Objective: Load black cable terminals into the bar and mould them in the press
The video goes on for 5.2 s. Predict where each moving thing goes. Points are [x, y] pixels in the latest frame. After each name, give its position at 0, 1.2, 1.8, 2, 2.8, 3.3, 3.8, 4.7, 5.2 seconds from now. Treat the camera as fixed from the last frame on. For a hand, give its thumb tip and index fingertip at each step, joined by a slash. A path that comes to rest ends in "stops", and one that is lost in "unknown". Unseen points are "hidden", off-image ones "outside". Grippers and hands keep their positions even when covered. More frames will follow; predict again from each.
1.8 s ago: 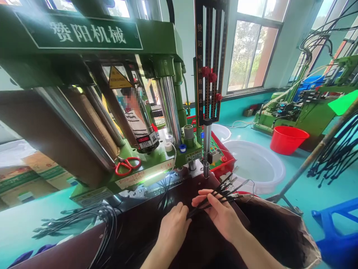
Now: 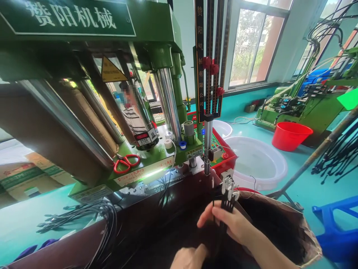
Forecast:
black cable bunch with terminals: [225, 203] [214, 213] [211, 225] [209, 232] [171, 222] [199, 211] [197, 213] [193, 211] [192, 216]
metal terminal holder bar: hidden hidden hidden hidden [187, 191] [205, 199] [204, 200] [207, 197] [197, 198]
left hand: [207, 260]/[211, 256] [221, 215]/[223, 219] [211, 206]/[218, 216] [208, 211]/[214, 217] [179, 221]/[180, 219] [213, 213]/[206, 219] [210, 214]/[204, 220] [196, 207]/[195, 209] [201, 216]/[199, 222]
right hand: [213, 208]/[205, 218] [206, 200]/[191, 196] [196, 211]/[183, 201] [187, 210]/[179, 211] [198, 199]/[195, 198] [210, 199]/[204, 205] [207, 203]/[201, 208] [211, 202]/[206, 194] [205, 209]/[200, 200]

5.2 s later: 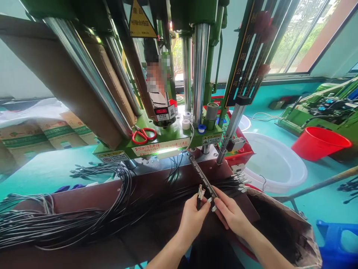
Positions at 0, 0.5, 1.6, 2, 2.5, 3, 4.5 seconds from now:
black cable bunch with terminals: [201, 200] [192, 197] [188, 192] [191, 193] [192, 193] [190, 198] [185, 200]
metal terminal holder bar: [208, 185] [210, 188] [206, 189] [207, 190] [207, 188] [206, 189] [203, 194]
left hand: [210, 201]/[207, 206] [202, 193]/[200, 194] [192, 186]/[192, 194] [198, 189]/[196, 196] [195, 189]/[195, 196] [197, 194]/[193, 201] [192, 190]/[187, 199]
right hand: [215, 197]/[209, 187] [218, 195]/[210, 186] [215, 199]/[208, 191] [217, 199]/[209, 190] [217, 199]/[210, 190] [216, 200]/[208, 191] [215, 204]/[207, 194]

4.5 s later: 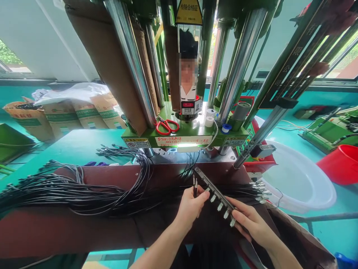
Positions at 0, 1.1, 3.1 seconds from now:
black cable bunch with terminals: [201, 198] [203, 199] [234, 197]
metal terminal holder bar: [218, 196] [218, 195] [262, 209]
left hand: [210, 190]/[203, 198] [205, 184]/[201, 197] [245, 197]/[250, 200]
right hand: [232, 209]/[221, 197] [233, 210]/[222, 197] [272, 228]/[260, 208]

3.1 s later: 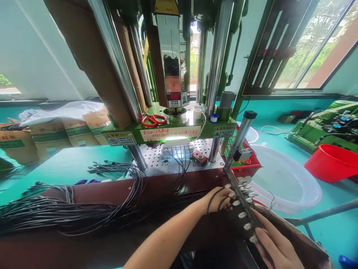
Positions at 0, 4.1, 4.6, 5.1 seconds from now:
black cable bunch with terminals: [223, 200] [195, 203] stops
metal terminal holder bar: [246, 208] [206, 191] [206, 191] [210, 191]
black cable bunch with moulded plugs: [182, 168] hidden [14, 162] [91, 166]
metal terminal holder bar: [176, 154] [177, 150] [190, 164] [190, 169]
right hand: [254, 223]/[246, 208] [196, 142]/[194, 147] [206, 166]/[205, 163] [224, 190]/[215, 183]

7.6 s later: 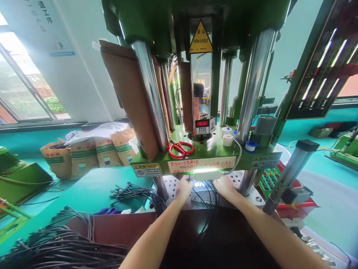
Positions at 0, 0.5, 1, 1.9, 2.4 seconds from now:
left hand: [192, 182]/[191, 179] [190, 177]/[191, 178] [194, 179]/[196, 178] [202, 175]/[204, 177] [204, 180]/[203, 176]
right hand: [212, 179]/[214, 180] [212, 178]/[213, 177] [207, 175]/[208, 174] [201, 176]/[202, 175] [207, 181]/[206, 179]

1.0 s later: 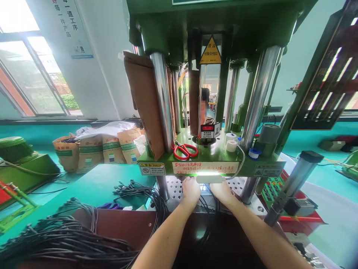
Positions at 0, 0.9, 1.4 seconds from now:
left hand: [195, 183]/[197, 182] [203, 180]/[206, 182] [205, 184]/[205, 180]

